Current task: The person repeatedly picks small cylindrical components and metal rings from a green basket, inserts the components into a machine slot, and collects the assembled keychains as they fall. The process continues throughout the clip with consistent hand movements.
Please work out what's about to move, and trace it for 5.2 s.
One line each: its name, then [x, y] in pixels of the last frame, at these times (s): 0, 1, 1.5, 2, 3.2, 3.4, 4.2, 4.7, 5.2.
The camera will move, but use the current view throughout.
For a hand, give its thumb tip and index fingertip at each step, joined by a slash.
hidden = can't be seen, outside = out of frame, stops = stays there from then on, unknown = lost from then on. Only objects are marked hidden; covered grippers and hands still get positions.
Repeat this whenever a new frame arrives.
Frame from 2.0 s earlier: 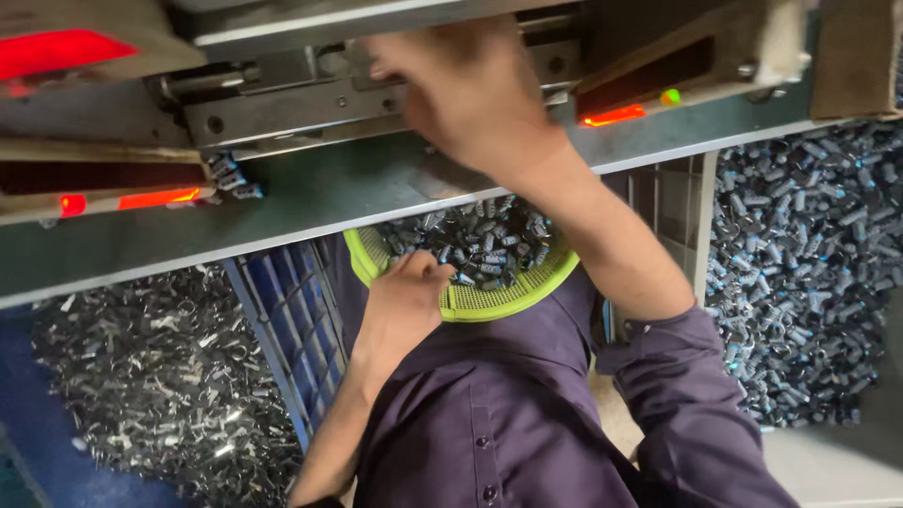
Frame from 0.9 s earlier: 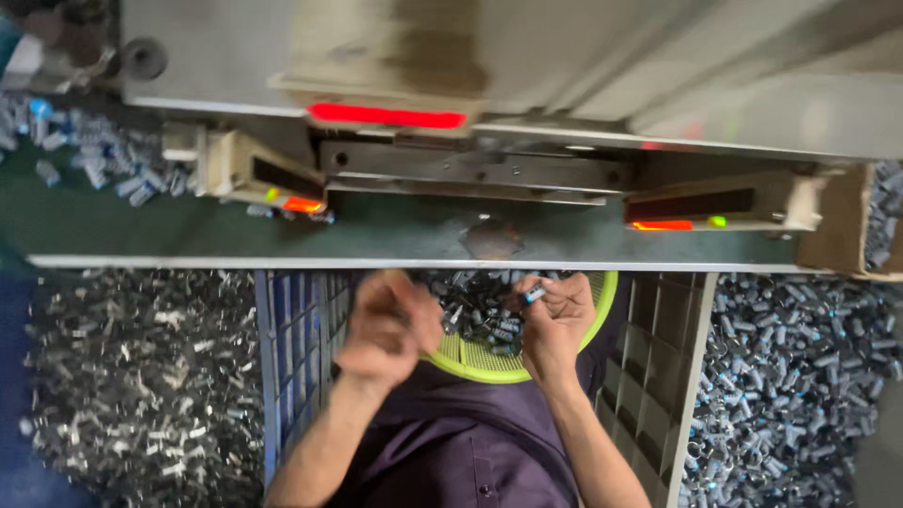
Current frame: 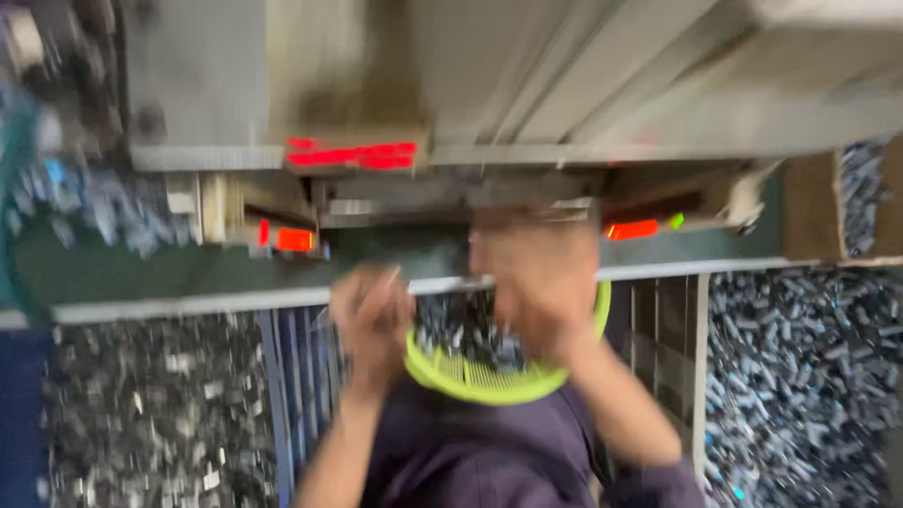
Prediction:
small pointed metal tool: hidden hidden [459, 341] hidden hidden hidden [405, 311] [429, 268] hidden
small gray-blue cylindrical component: hidden [508, 327] [440, 179] [442, 174] hidden hidden hidden hidden hidden
small gray-blue cylindrical component: hidden hidden hidden hidden [463, 353] [456, 364] [489, 332] hidden hidden
left hand: [380, 277]/[390, 291] [311, 423]/[292, 400] [462, 352]/[463, 333] [446, 377]/[448, 375] [435, 358]/[449, 347] [459, 377]/[456, 353] [450, 298]/[421, 318] [457, 260]/[435, 281] [379, 343]/[398, 348]
right hand: [491, 283]/[480, 258] [512, 328]/[522, 308] [474, 190]/[457, 170] [521, 315]/[515, 311] [468, 371]/[472, 337] [468, 369]/[469, 351] [486, 337]/[512, 324] [496, 165]/[472, 166] [482, 330]/[499, 327]

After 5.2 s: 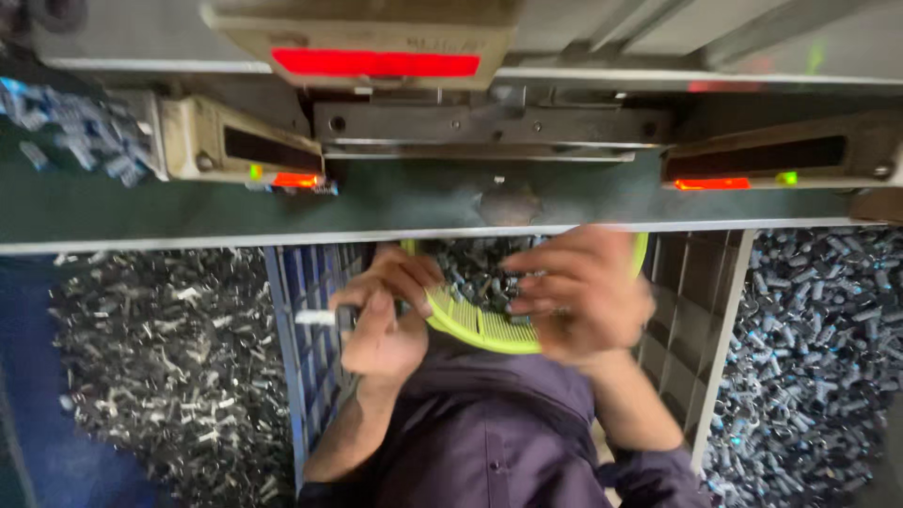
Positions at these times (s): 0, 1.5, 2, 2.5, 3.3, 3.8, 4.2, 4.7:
small pointed metal tool: hidden hidden hidden hidden hidden hidden [454, 381] [408, 198]
small gray-blue cylindrical component: hidden [456, 85] [494, 88] hidden hidden hidden hidden hidden
small gray-blue cylindrical component: hidden hidden hidden hidden [578, 268] [532, 305] [553, 298] [531, 200]
right hand: [507, 281]/[528, 280] [498, 108]/[493, 79] [524, 171]/[525, 154] [565, 278]/[578, 266] [586, 281]/[578, 260] [544, 309]/[554, 290] [557, 304]/[567, 292] [551, 191]/[570, 204]

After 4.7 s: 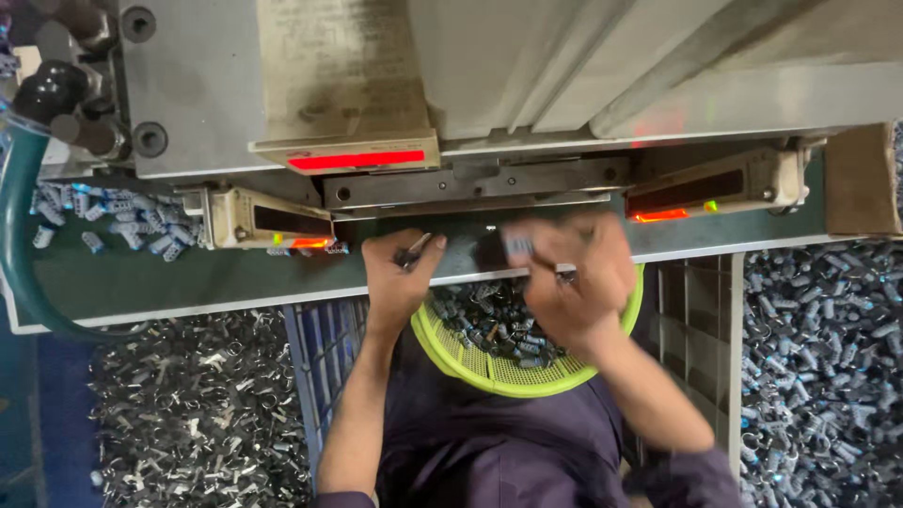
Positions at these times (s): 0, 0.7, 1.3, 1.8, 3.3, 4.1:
small pointed metal tool: [411, 254] [389, 326] [430, 348] [403, 375] hidden hidden
small gray-blue cylindrical component: hidden hidden [487, 327] [521, 284] hidden hidden
small gray-blue cylindrical component: hidden hidden hidden hidden [471, 351] [512, 344]
left hand: [440, 240]/[418, 266] [432, 304]/[424, 321] [469, 333]/[459, 323] [395, 398]/[371, 382] [470, 360]/[469, 336] [484, 349]/[494, 340]
right hand: [535, 235]/[551, 245] [483, 342]/[482, 320] [493, 330]/[505, 310] [514, 288]/[538, 277] [502, 350]/[482, 332] [516, 351]/[523, 333]

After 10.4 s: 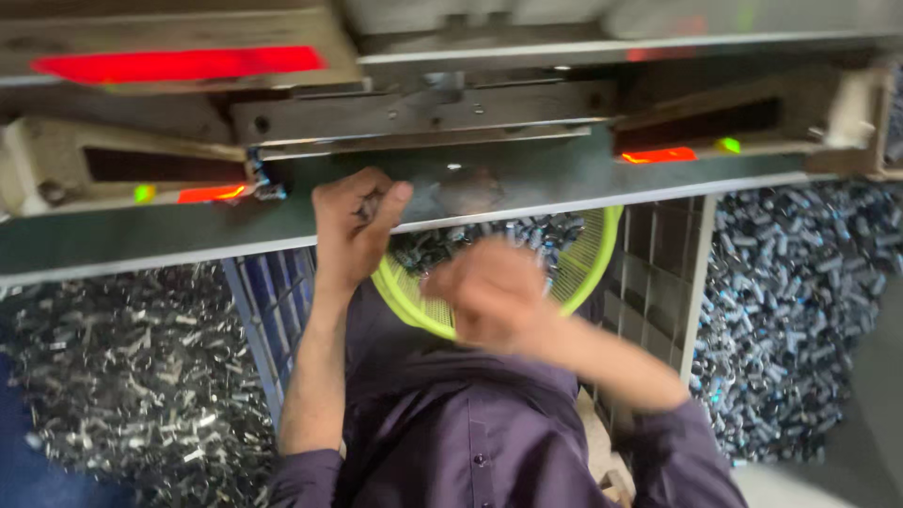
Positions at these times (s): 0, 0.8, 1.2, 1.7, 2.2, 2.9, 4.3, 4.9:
small pointed metal tool: hidden hidden hidden [383, 227] [379, 218] [432, 314] hidden hidden
small gray-blue cylindrical component: hidden [471, 294] [478, 297] [471, 231] hidden hidden hidden hidden
small gray-blue cylindrical component: hidden hidden hidden hidden hidden hidden [423, 69] [407, 82]
left hand: [410, 184]/[394, 203] [458, 308]/[451, 290] [463, 306]/[460, 295] [420, 199]/[383, 222] [420, 200]/[381, 223] [477, 283]/[466, 282] [458, 281]/[450, 276] [447, 326]/[477, 319]
right hand: [455, 277]/[439, 263] [487, 297]/[494, 288] [481, 298]/[497, 283] [475, 229]/[493, 204] [464, 98]/[436, 85] [490, 284]/[473, 267] [460, 85]/[434, 58] [487, 295]/[479, 278]

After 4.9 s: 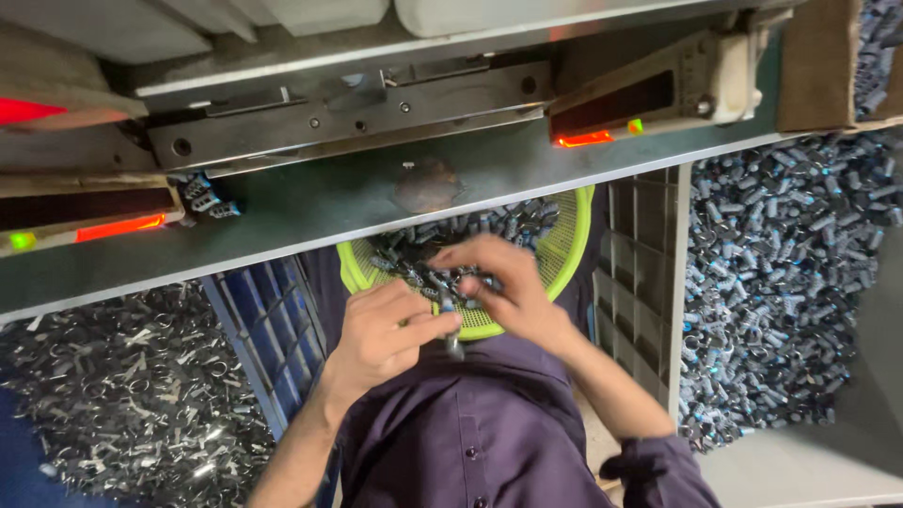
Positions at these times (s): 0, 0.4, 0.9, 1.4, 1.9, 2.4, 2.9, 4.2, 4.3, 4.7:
small gray-blue cylindrical component: hidden [454, 281] [464, 293] [487, 263] hidden hidden hidden hidden hidden hidden
small gray-blue cylindrical component: hidden hidden hidden hidden hidden hidden [466, 288] [336, 58] [330, 56] [340, 75]
left hand: [425, 322]/[452, 313] [442, 301]/[449, 296] [447, 299]/[437, 285] [297, 401]/[321, 384] [432, 240]/[424, 249] [429, 302]/[435, 285] [450, 312]/[449, 282] [385, 221]/[368, 224] [395, 248]/[391, 244] [425, 275]/[431, 266]
right hand: [461, 288]/[451, 272] [464, 297]/[476, 264] [451, 300]/[469, 277] [478, 264]/[506, 238] [388, 96]/[352, 61] [474, 279]/[469, 267] [481, 281]/[483, 274] [393, 90]/[338, 57] [402, 105]/[345, 67] [488, 256]/[486, 248]

